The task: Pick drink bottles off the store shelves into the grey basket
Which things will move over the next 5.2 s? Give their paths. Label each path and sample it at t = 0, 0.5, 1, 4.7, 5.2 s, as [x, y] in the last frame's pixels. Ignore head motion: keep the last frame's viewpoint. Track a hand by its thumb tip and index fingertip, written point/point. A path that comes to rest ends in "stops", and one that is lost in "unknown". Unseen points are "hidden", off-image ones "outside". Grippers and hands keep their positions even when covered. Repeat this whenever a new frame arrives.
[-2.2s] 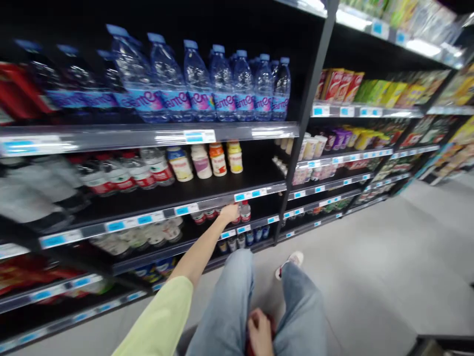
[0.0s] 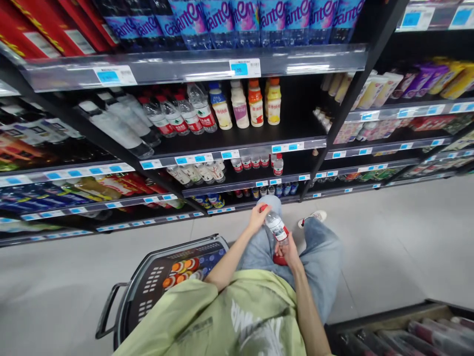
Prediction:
small red-label water bottle: [276, 224] [278, 225] [274, 230] [209, 272] hidden
left hand: [272, 206]/[266, 212] [272, 211]/[271, 213] [271, 212]/[269, 214] [218, 263]/[208, 265] unknown
right hand: [289, 231]/[275, 242] [286, 237]/[289, 228] [275, 239]/[278, 229] [285, 239]/[285, 239] [283, 239]/[284, 239]

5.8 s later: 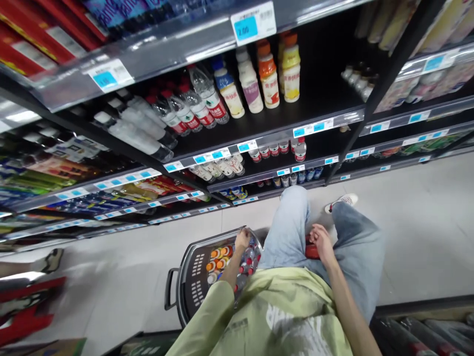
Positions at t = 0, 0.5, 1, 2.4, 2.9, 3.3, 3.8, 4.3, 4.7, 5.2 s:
small red-label water bottle: [300, 150] [300, 150] [298, 150] [306, 230] [305, 229] [305, 222] [307, 226] [306, 227] [303, 220] [302, 223]
left hand: [251, 232]/[250, 233] [285, 168]/[287, 157] [298, 151]/[301, 142] [305, 208]/[299, 208] [310, 211]/[306, 211] [308, 207]/[306, 208] [304, 204]/[304, 209] [301, 207]/[297, 210] stops
right hand: [315, 228]/[314, 227] [320, 226]/[318, 224] [320, 222]/[317, 221] [311, 231]/[304, 237] [300, 237]/[300, 232] [307, 232]/[312, 223] [316, 227]/[308, 222] [316, 229]/[305, 233] [304, 234]/[307, 227] [308, 231]/[308, 227]

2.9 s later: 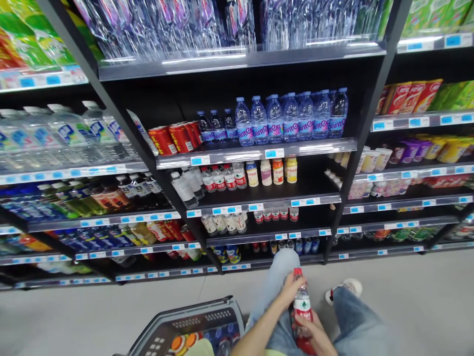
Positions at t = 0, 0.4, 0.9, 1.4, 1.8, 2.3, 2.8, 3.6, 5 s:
small red-label water bottle: [301, 304] [302, 294] [303, 298] [302, 297] [299, 289] [299, 293] [299, 297] [303, 299] [203, 328]
left hand: [306, 279]/[303, 279] [305, 273]/[303, 275] [301, 268]/[301, 275] [298, 270]/[294, 275] [298, 264]/[294, 271] [298, 266]/[293, 271] [297, 267]/[293, 268] [303, 270]/[298, 270] [211, 311]/[207, 317]
right hand: [296, 313]/[296, 310] [303, 306]/[310, 300] [312, 299]/[306, 296] [312, 302]/[302, 310] [300, 307]/[304, 302] [305, 303]/[306, 303] [309, 304]/[299, 317] [310, 300]/[301, 319] [307, 312]/[305, 308]

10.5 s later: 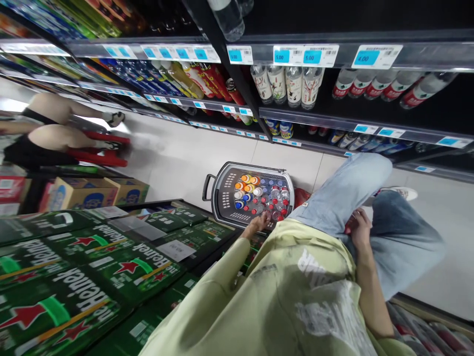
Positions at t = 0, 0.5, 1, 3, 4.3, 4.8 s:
small red-label water bottle: [424, 90] [424, 90] [424, 90] [416, 93] [361, 198] [358, 193]
right hand: [352, 212]/[355, 212] [351, 211]/[352, 210] [347, 208]/[344, 205] [339, 202]/[335, 198] unknown

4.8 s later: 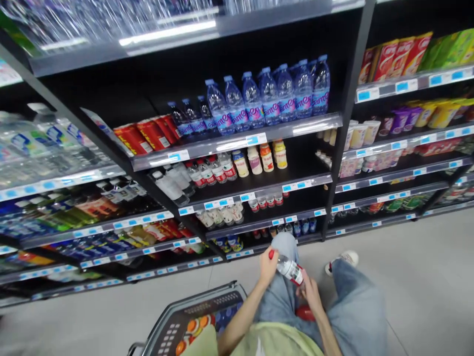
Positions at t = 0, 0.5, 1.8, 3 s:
small red-label water bottle: [287, 268] [290, 270] [289, 269] [287, 288]
left hand: [277, 250]/[275, 258] [281, 252]/[280, 258] [281, 254]/[278, 255] [272, 293]/[268, 284]
right hand: [304, 269]/[299, 290] [307, 269]/[302, 293] [305, 271]/[302, 271] [291, 298]/[297, 277]

